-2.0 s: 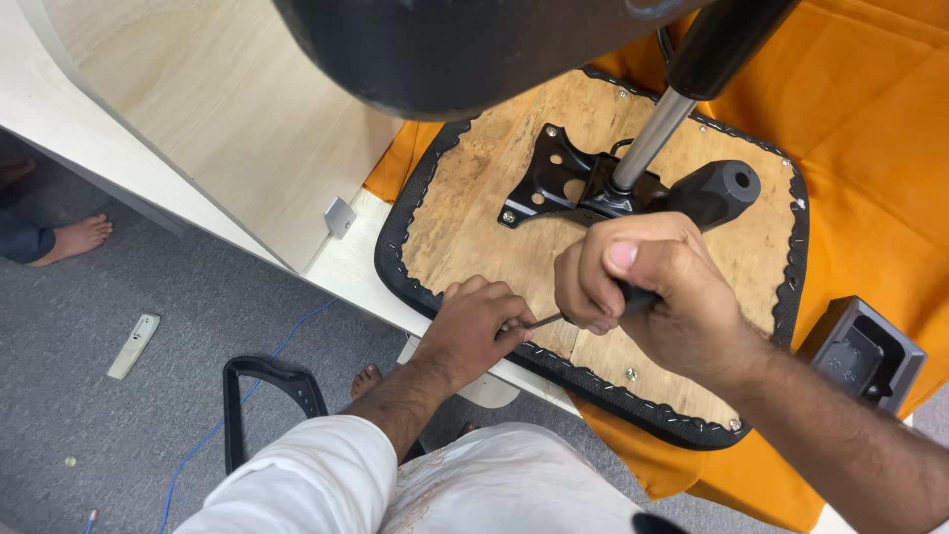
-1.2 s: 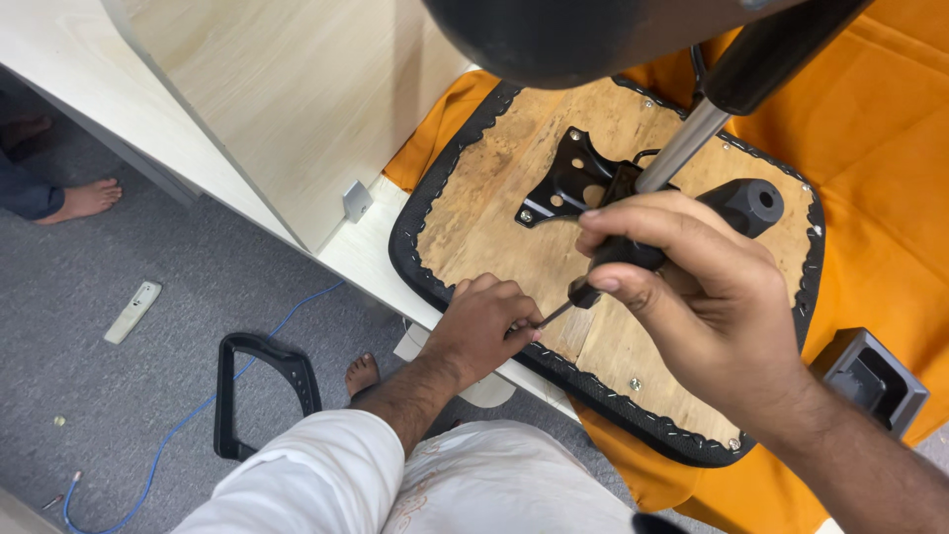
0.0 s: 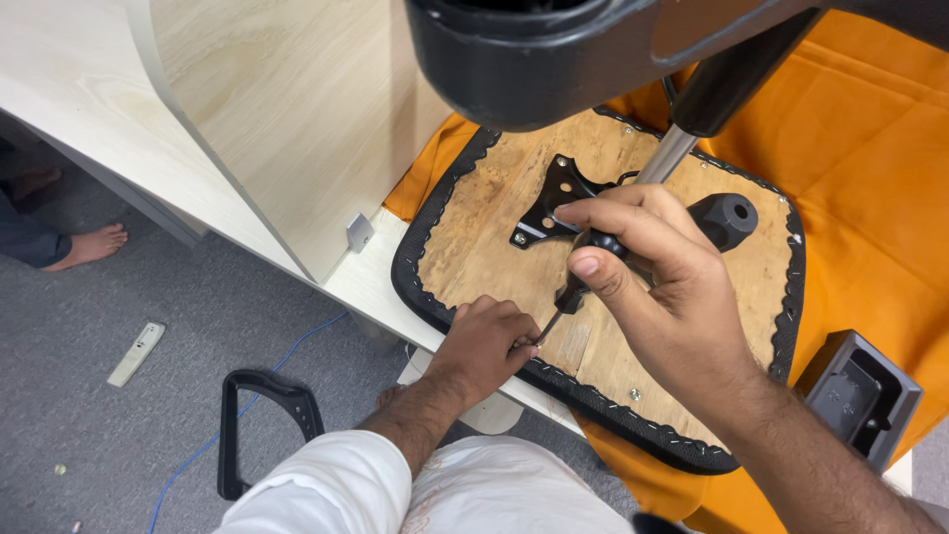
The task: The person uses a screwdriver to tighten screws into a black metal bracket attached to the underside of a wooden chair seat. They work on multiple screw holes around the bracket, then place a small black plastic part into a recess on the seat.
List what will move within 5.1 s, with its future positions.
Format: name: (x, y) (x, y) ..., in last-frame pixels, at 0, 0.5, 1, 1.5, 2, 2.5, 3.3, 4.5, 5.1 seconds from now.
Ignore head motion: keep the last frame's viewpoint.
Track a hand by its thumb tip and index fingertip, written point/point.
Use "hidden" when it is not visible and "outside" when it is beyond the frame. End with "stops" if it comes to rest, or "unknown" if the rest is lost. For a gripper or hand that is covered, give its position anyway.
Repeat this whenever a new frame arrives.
right hand: (569, 259)/(562, 219) (577, 294)/(566, 245) (584, 270)/(571, 214) (590, 268)/(567, 232) (594, 274)/(578, 230) (593, 273)/(571, 242) (580, 267)/(566, 230) (585, 244)/(573, 205) (593, 236)/(582, 188)

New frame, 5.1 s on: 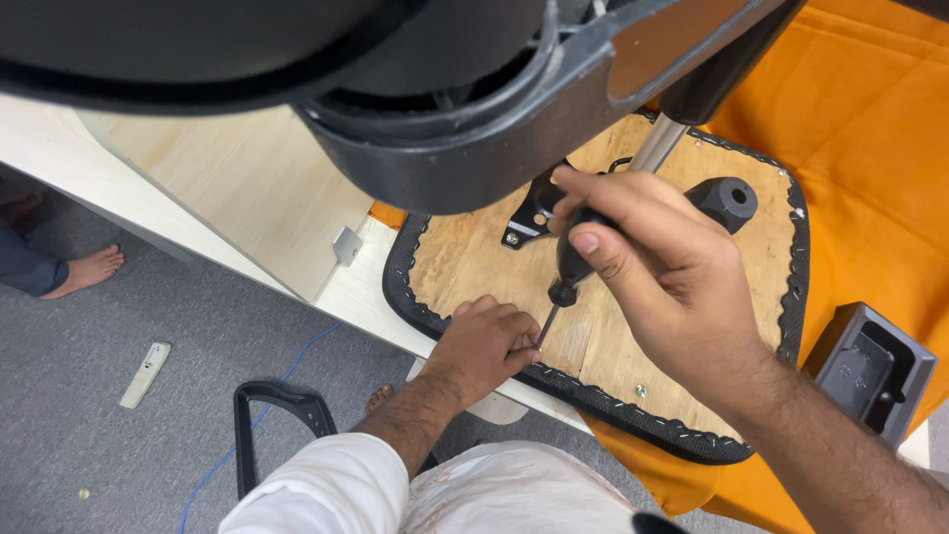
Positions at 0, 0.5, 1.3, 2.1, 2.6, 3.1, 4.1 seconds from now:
black-handled screwdriver: (568, 280) (566, 290) (562, 284) (561, 286) (555, 291) (560, 295) (584, 290)
right hand: (579, 245)/(565, 194) (574, 259)/(565, 230) (577, 243)/(560, 228) (591, 246)/(565, 211) (567, 253)/(552, 212) (554, 263)/(551, 233) (587, 258)/(569, 205)

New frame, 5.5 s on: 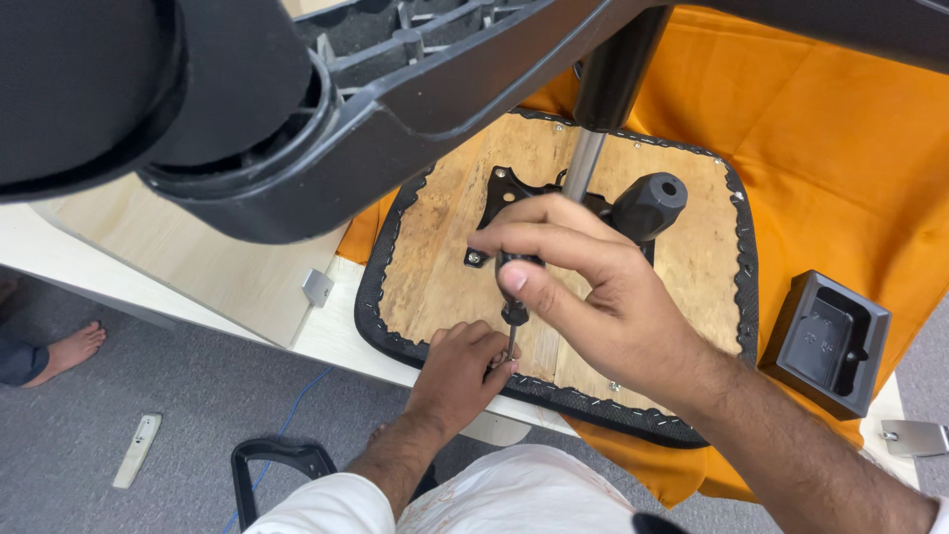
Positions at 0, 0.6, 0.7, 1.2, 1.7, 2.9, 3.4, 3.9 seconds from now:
right hand: (514, 278)/(480, 246) (499, 281)/(479, 253) (510, 257)/(483, 220) (496, 272)/(480, 246) (485, 281)/(473, 255) (501, 281)/(477, 242) (489, 298)/(473, 282) (516, 265)/(488, 249)

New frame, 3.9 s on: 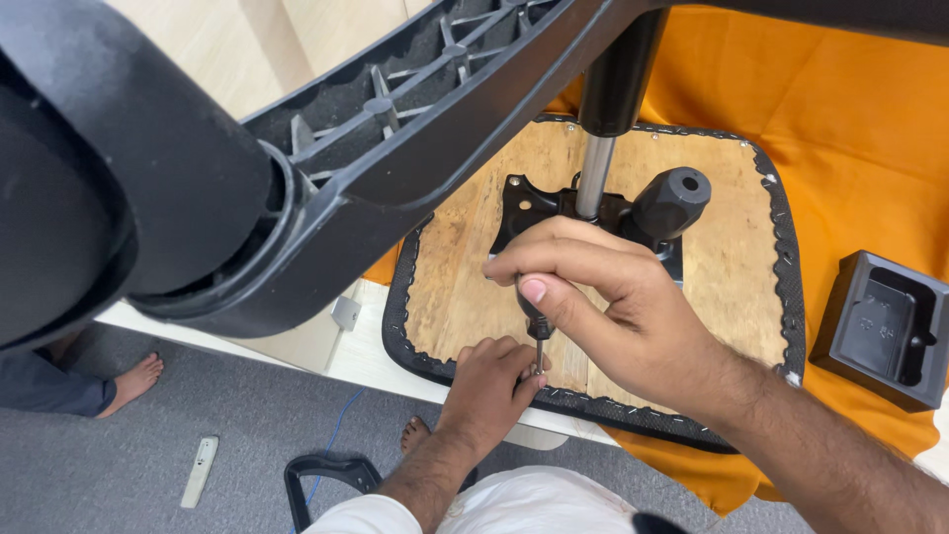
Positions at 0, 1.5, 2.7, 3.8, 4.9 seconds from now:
black-handled screwdriver: (538, 316) (529, 323) (535, 317) (519, 330) (530, 327)
right hand: (526, 288)/(496, 271) (526, 287)/(490, 264) (526, 302)/(503, 258) (526, 310)/(514, 282) (533, 300)/(509, 276)

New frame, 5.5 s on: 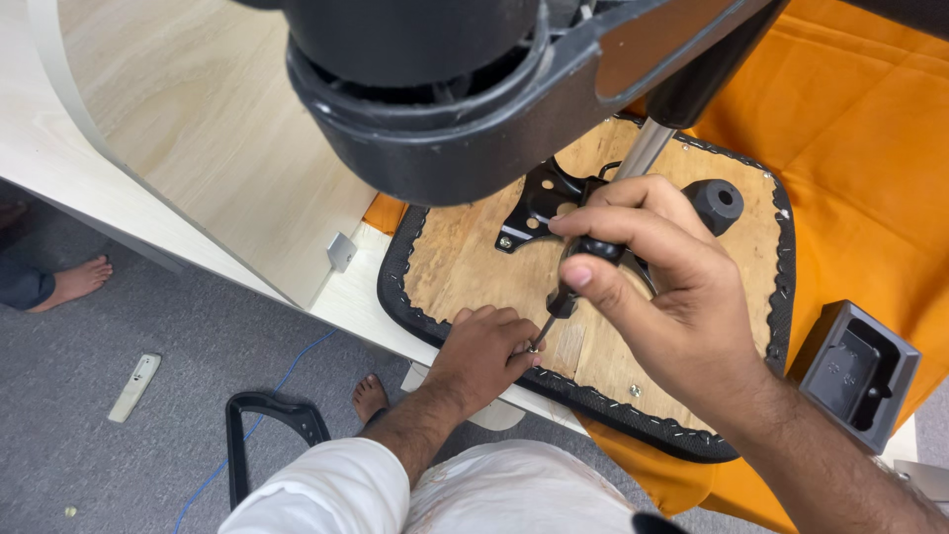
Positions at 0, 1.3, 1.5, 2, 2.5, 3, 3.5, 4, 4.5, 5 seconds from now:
black-handled screwdriver: (568, 292) (570, 290) (574, 297) (582, 301) (598, 314) (589, 293) (574, 296) stops
right hand: (567, 270)/(556, 225) (583, 263)/(565, 209) (560, 280)/(554, 227) (572, 282)/(561, 232) (597, 303)/(588, 238) (584, 280)/(576, 229) (569, 288)/(555, 241) (566, 274)/(555, 237) (575, 258)/(544, 221) (589, 262)/(557, 218)

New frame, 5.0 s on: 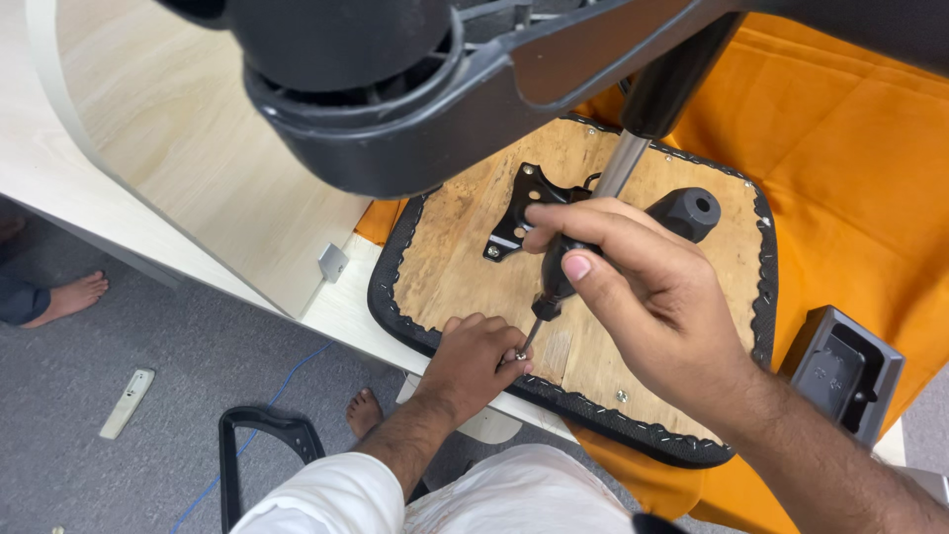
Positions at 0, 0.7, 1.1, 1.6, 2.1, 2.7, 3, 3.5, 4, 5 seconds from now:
black-handled screwdriver: (553, 294) (547, 298) (547, 297) (540, 293) (543, 295) (543, 292) (546, 286) (554, 281) (550, 284) (583, 290)
right hand: (570, 262)/(538, 221) (554, 272)/(535, 219) (547, 279)/(525, 228) (541, 304)/(527, 231) (544, 299)/(530, 234) (546, 280)/(533, 206) (559, 277)/(539, 197) (577, 270)/(554, 187) (578, 280)/(553, 202) (593, 283)/(612, 217)

